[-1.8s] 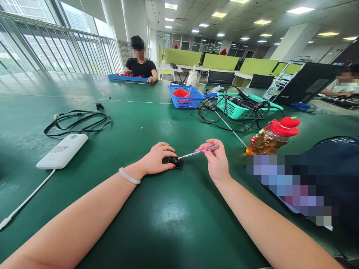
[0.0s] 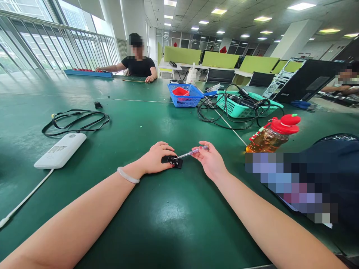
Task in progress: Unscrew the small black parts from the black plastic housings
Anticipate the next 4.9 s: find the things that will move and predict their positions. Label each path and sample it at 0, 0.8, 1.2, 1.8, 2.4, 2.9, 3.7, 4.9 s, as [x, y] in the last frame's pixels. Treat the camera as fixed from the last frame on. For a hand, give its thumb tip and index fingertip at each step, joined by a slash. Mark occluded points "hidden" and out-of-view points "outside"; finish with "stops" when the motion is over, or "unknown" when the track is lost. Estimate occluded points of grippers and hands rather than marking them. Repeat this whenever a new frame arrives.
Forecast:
small screwdriver with clear purple handle: [192, 152] [192, 155] [188, 157] [193, 151] [182, 161] [185, 156] [207, 153] [207, 155]
black plastic housing: [169, 160] [170, 155] [170, 156] [170, 157] [169, 157] [169, 156] [163, 148] hidden
small black part with metal contacts: [177, 163] [186, 163] [186, 163] [186, 163] [186, 163] [186, 163] [186, 163] [187, 173]
left hand: [174, 165]/[177, 158] [174, 160]/[173, 152] [173, 163]/[173, 154] [173, 165]/[173, 154] [173, 165]/[173, 154] [173, 163]/[173, 155] [165, 150]/[162, 146] [190, 176]/[194, 165]
right hand: [198, 145]/[200, 144] [196, 155]/[197, 145] [190, 158]/[185, 149] [197, 149]/[196, 141] [186, 162]/[179, 157] [189, 157]/[185, 150] [213, 147]/[215, 137] [213, 144]/[214, 137]

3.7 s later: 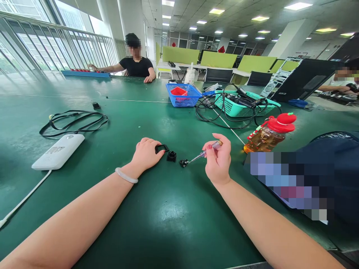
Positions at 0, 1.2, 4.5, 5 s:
small screwdriver with clear purple handle: [204, 152] [204, 154] [194, 158] [195, 157]
small black part with metal contacts: [183, 163] [185, 172] hidden hidden
black plastic housing: hidden hidden [23, 223] [44, 208]
left hand: [163, 150]/[161, 146] [188, 175]/[192, 164] unknown
right hand: [210, 146]/[212, 136] [210, 144]/[212, 136] [199, 147]/[201, 139] [199, 147]/[200, 139]

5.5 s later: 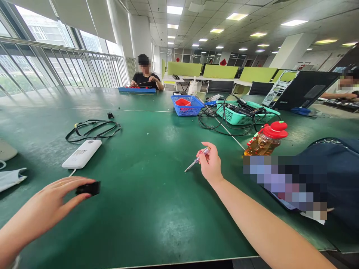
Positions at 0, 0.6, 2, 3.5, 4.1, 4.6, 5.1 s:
small screwdriver with clear purple handle: [197, 160] [194, 163] [181, 176] [193, 163] [193, 163] [194, 161] [195, 157]
black plastic housing: [88, 188] [176, 158] stops
left hand: [96, 188]/[102, 178] [178, 160]/[179, 155] [175, 163]/[176, 157] stops
right hand: [201, 152]/[201, 145] [194, 163]/[191, 153] [178, 178]/[173, 176] [188, 158]/[186, 165] [188, 160]/[186, 164] [189, 156]/[187, 163] [195, 149]/[193, 155]

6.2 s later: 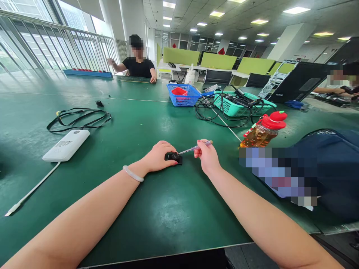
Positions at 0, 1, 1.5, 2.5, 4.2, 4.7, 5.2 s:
small screwdriver with clear purple handle: [195, 148] [194, 151] [202, 149] [192, 152] [206, 143] [204, 146] hidden
black plastic housing: [172, 157] [173, 160] [172, 154] [172, 154] [171, 145] hidden hidden
small black part with metal contacts: [179, 160] [181, 163] [191, 158] [191, 158] [191, 158] [188, 157] [185, 160]
left hand: [176, 163]/[177, 155] [178, 167]/[180, 158] [175, 158]/[177, 151] [176, 161]/[178, 152] [170, 148]/[174, 140] [168, 149]/[169, 149] [189, 166]/[188, 158]
right hand: [196, 140]/[199, 146] [196, 143]/[200, 146] [201, 142]/[204, 147] [189, 147]/[191, 155] [208, 135]/[205, 143] [206, 137]/[207, 146] unknown

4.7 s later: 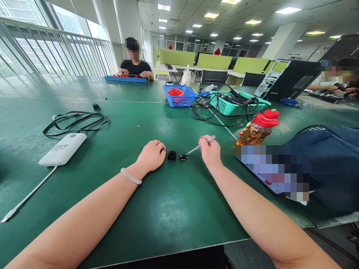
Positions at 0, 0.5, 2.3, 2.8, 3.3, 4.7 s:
black plastic housing: hidden hidden [38, 207] [38, 207] [35, 207] [67, 186]
left hand: [165, 150]/[166, 150] [185, 166]/[185, 158] unknown

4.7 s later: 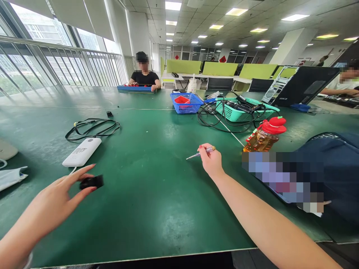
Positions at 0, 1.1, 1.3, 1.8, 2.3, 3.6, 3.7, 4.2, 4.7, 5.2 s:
small screwdriver with clear purple handle: [201, 153] [190, 160] [191, 160] [189, 156] [192, 153] [189, 161] [189, 162] [188, 165] [186, 168] [182, 171]
black plastic housing: [92, 182] [173, 156] stops
left hand: [100, 180]/[102, 161] [175, 161]/[178, 149] [176, 161]/[177, 152] stops
right hand: [200, 146]/[199, 153] [188, 160]/[185, 164] [188, 160]/[185, 163] [187, 156]/[186, 160] [192, 147]/[190, 154] [185, 162]/[184, 166] [185, 162]/[184, 166] [185, 165]/[183, 169] [183, 169]/[181, 171] [179, 175]/[182, 178]

